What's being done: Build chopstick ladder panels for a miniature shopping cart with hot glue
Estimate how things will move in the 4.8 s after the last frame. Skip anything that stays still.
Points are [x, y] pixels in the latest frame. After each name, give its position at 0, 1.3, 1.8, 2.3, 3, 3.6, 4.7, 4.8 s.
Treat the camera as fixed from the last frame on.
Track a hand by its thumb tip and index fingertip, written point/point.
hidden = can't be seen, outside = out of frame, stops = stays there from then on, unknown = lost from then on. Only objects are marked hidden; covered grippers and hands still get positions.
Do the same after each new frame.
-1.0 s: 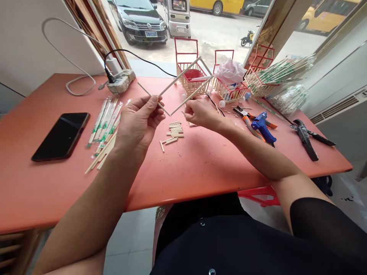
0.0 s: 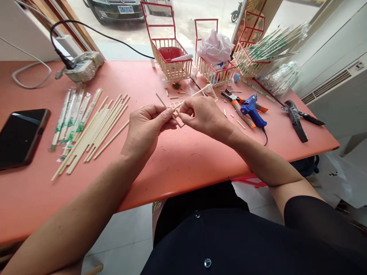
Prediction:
rectangular chopstick frame: [194, 105] [196, 108] [197, 109] [180, 94] [166, 78] [156, 64] [171, 85] [180, 95]
short chopstick piece: [178, 119] [182, 123] [182, 124] [186, 126] [161, 120] hidden hidden hidden
short chopstick piece: hidden hidden hidden hidden hidden hidden [170, 104] [176, 99]
left hand: [179, 106]/[172, 114] [182, 111]/[178, 117] [181, 110]/[178, 118] [158, 98]/[158, 105] [139, 91]/[141, 92] [124, 81]/[126, 83] [147, 90]/[147, 97] [160, 95]/[157, 103]
right hand: [183, 114]/[181, 120] [184, 117]/[182, 122] [185, 118]/[184, 125] [190, 123]/[188, 128] [164, 118]/[163, 122] [159, 103]/[156, 106] [172, 110]/[172, 115] [179, 103]/[178, 109]

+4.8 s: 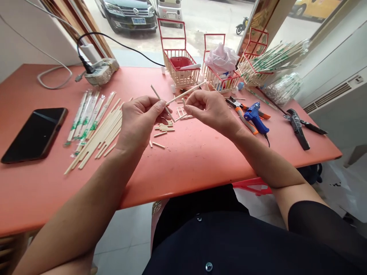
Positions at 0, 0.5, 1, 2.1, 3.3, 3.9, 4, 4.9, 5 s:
rectangular chopstick frame: [188, 101] [195, 114] [196, 117] [197, 116] [197, 116] [197, 116] [196, 116] [200, 118] [200, 117]
short chopstick piece: [184, 104] [187, 119] [188, 123] stops
left hand: [170, 100]/[167, 107] [181, 111]/[177, 117] [181, 115]/[179, 120] [182, 113]/[178, 120] [181, 116]/[183, 120] [182, 117]/[184, 121] [182, 117]/[183, 122] [179, 119]/[183, 121] [179, 119]/[183, 121]
right hand: [187, 107]/[185, 113] [188, 117]/[188, 123] [189, 120]/[188, 125] [188, 119]/[189, 125] [188, 119]/[188, 124] [187, 116]/[188, 121] [189, 113]/[189, 118] [216, 93]/[220, 108] [214, 94]/[219, 109]

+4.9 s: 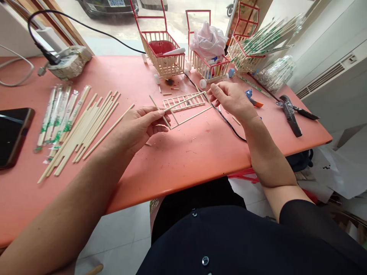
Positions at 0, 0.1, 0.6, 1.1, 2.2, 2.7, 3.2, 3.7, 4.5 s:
short chopstick piece: [174, 118] [174, 117] [174, 117] [179, 118] [202, 100] stops
left hand: [165, 112]/[170, 114] [164, 112]/[169, 114] [165, 112]/[170, 114] [174, 113]/[175, 118] stops
right hand: [203, 80]/[210, 98] [201, 81]/[209, 98] [202, 84]/[208, 92] [179, 118]/[182, 122] [204, 100]/[206, 109] [202, 101]/[205, 109] [201, 100]/[204, 108] [202, 101]/[204, 107] [201, 100]/[203, 105]

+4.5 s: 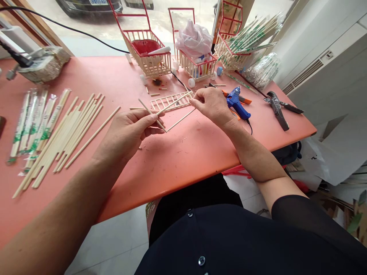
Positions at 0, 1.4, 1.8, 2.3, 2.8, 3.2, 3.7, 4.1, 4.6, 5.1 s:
rectangular chopstick frame: [177, 110] [180, 114] [182, 117] [182, 117] [181, 118] [182, 119] [184, 120] [185, 122] [185, 131] [185, 131]
short chopstick piece: [191, 100] [167, 122] [168, 125] [169, 124] [167, 125] [166, 126] [167, 126] hidden hidden hidden
left hand: [163, 114]/[163, 117] [165, 115]/[165, 122] [168, 115]/[167, 124] [169, 117]/[167, 125] [165, 117]/[165, 123] [163, 119]/[163, 125] [169, 120]/[166, 123] [172, 123]/[168, 125] [162, 128]/[152, 133] [131, 145]/[129, 140]
right hand: [190, 99]/[193, 104] [163, 120]/[173, 129] [163, 121]/[173, 131] [163, 121]/[172, 133] [171, 103]/[177, 114] [193, 80]/[198, 91] [167, 124]/[173, 127] [172, 117]/[175, 123] [178, 104]/[182, 110] [179, 99]/[181, 104]

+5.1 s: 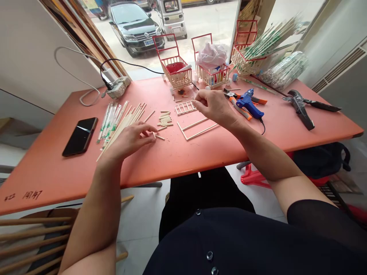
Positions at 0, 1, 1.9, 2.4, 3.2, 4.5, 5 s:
short chopstick piece: hidden hidden hidden hidden [192, 121] [193, 133] [193, 133]
short chopstick piece: [154, 136] hidden [175, 118] [187, 135] [187, 135] stops
left hand: [158, 138]/[157, 135] [159, 117]/[158, 119] [176, 122]/[179, 117] [190, 130]/[187, 130] [180, 138]/[182, 143] [181, 136]/[191, 137] [180, 136]/[190, 139]
right hand: [194, 103]/[196, 106] [197, 106]/[198, 109] [192, 110]/[196, 113] [193, 114]/[194, 115] [194, 123]/[195, 126] [192, 133]/[192, 133] [192, 131]/[197, 134]

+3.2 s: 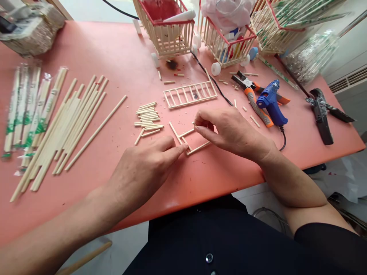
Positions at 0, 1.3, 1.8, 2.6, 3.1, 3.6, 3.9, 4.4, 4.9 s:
short chopstick piece: [194, 125] [193, 139] [194, 139] [191, 139] [188, 134] [187, 135] stops
left hand: [178, 150]/[179, 155] [180, 152]/[192, 147] [179, 152]/[191, 150] [181, 137]/[190, 132] [177, 131]/[182, 138] [178, 133]/[181, 141] [180, 136]/[182, 146] [182, 137]/[179, 149] [184, 137]/[180, 149]
right hand: [198, 127]/[200, 132] [192, 138]/[192, 137] [193, 137]/[199, 140] [190, 140]/[207, 146] [184, 134]/[195, 143] [193, 130]/[194, 138] [196, 130]/[195, 140] [183, 137]/[193, 142] [189, 133]/[191, 141]

